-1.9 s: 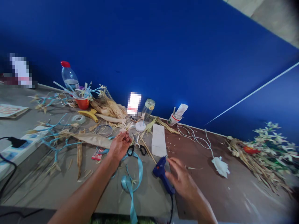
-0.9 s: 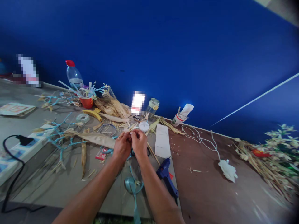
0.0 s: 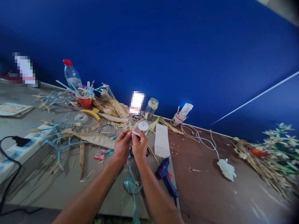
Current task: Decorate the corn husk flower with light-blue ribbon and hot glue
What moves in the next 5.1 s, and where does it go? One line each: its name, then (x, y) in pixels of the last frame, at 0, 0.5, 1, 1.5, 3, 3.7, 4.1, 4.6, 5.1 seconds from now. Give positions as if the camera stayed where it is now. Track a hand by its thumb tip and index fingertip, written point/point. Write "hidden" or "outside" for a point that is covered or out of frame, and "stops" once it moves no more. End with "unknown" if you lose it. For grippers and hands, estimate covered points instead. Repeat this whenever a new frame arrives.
small corn husk flower: (132, 129) (130, 129) (134, 131) (138, 133) (140, 135) (141, 136) (140, 134) (136, 132) (136, 131)
left hand: (133, 134)/(131, 131) (130, 133)/(129, 133) (133, 133)/(132, 132) (137, 135)/(139, 136) (142, 139)/(139, 141) (141, 140)/(140, 142) (139, 137)/(139, 138) (136, 135)/(137, 135) (140, 140)/(143, 137)
right hand: (133, 134)/(132, 133) (131, 135)/(129, 135) (137, 131)/(137, 131) (140, 131)/(139, 131) (143, 133)/(142, 136) (145, 134)/(146, 137) (146, 130)/(144, 134) (137, 134)/(137, 133) (139, 133)/(140, 131)

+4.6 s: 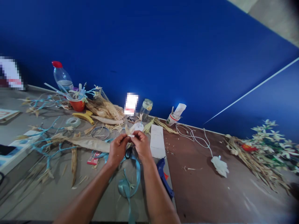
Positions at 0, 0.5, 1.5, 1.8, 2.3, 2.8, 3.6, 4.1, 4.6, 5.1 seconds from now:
left hand: (130, 137)/(131, 137) (134, 142)/(137, 138) (126, 137)/(128, 138) (124, 138)/(128, 137) (124, 136)/(125, 136) (128, 139)/(130, 135) (122, 138)/(125, 138) stops

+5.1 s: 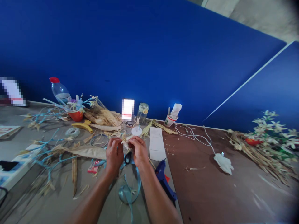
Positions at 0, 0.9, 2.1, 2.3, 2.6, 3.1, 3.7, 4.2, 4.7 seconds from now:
small corn husk flower: (125, 141) (121, 137) (121, 132) stops
right hand: (130, 140)/(131, 142) (135, 136)/(135, 143) (122, 144)/(122, 144) (123, 141)/(123, 144) (123, 142)/(124, 143) (121, 144)/(124, 146) (120, 143)/(123, 147) (123, 142)/(124, 143) (121, 141)/(122, 144)

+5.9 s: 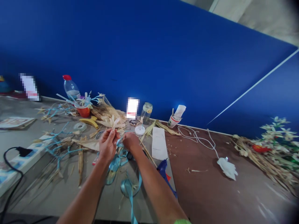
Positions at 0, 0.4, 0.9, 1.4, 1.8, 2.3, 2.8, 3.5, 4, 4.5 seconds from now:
small corn husk flower: (113, 123) (117, 124) (130, 132) (121, 126) (112, 125) (106, 124) (112, 124) (119, 125) (125, 128) (120, 126)
long light-blue ribbon: (128, 177) (133, 162) (141, 134) (147, 129) (153, 129) (148, 129) (132, 142) (130, 158) (131, 161) (142, 164)
left hand: (115, 131)/(116, 131) (119, 131)/(119, 132) (127, 138)/(127, 138) (121, 133)/(121, 135) (115, 131)/(113, 134) (112, 130)/(109, 134) (114, 130)/(114, 132) (119, 132)/(119, 134) (123, 135)/(123, 136) unknown
right hand: (124, 138)/(124, 139) (139, 127)/(140, 127) (163, 113)/(159, 113) (217, 100)/(204, 95) (237, 100)/(227, 95) (215, 105)/(208, 102) (158, 145)/(150, 134) (135, 175)/(135, 174) (136, 212)/(135, 202) (146, 152)/(147, 154)

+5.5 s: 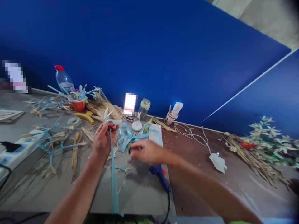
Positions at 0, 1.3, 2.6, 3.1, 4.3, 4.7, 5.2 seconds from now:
small corn husk flower: (105, 117) (129, 129) (140, 133) (131, 125) (138, 129) (137, 129) (130, 126)
long light-blue ribbon: (122, 138) (141, 141) (134, 145) (136, 138) (139, 139) stops
left hand: (108, 123)/(108, 126) (127, 139)/(125, 143) (135, 138)/(133, 141) (131, 133)/(130, 134) (136, 138)/(137, 133) (134, 138)/(135, 133) (130, 134)/(130, 130)
right hand: (130, 151)/(132, 150) (156, 122)/(155, 123) (138, 140)/(137, 143) (140, 137)/(139, 136) (139, 135)/(139, 137) (139, 135)/(138, 136) (155, 157)/(154, 153)

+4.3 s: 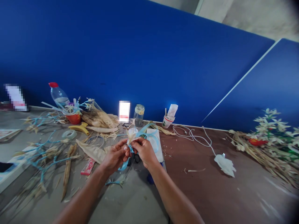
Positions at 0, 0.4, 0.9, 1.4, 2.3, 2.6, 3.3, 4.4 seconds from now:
blue hot glue gun: (151, 178) (151, 178) (151, 178) (156, 178) (167, 171) (139, 161) (137, 152) (137, 154)
small corn husk flower: (131, 136) (130, 136) (123, 133) (121, 133) (121, 133) (120, 134) (122, 134) (122, 134)
long light-blue ribbon: (132, 147) (132, 146) (134, 145) (133, 146) (132, 147) (127, 147) (136, 138) (139, 138)
left hand: (128, 146)/(131, 141) (127, 146)/(129, 140) (123, 142)/(123, 138) (122, 141)/(121, 137) (121, 141)/(121, 141) (121, 141)/(121, 142) (123, 142)/(122, 144) (122, 143)/(123, 144)
right hand: (131, 142)/(132, 144) (131, 143)/(131, 143) (150, 165)/(150, 160) (156, 186)/(158, 173) (164, 177)/(161, 173) (135, 172)/(135, 161) (133, 156)/(133, 156) (133, 160)/(134, 162)

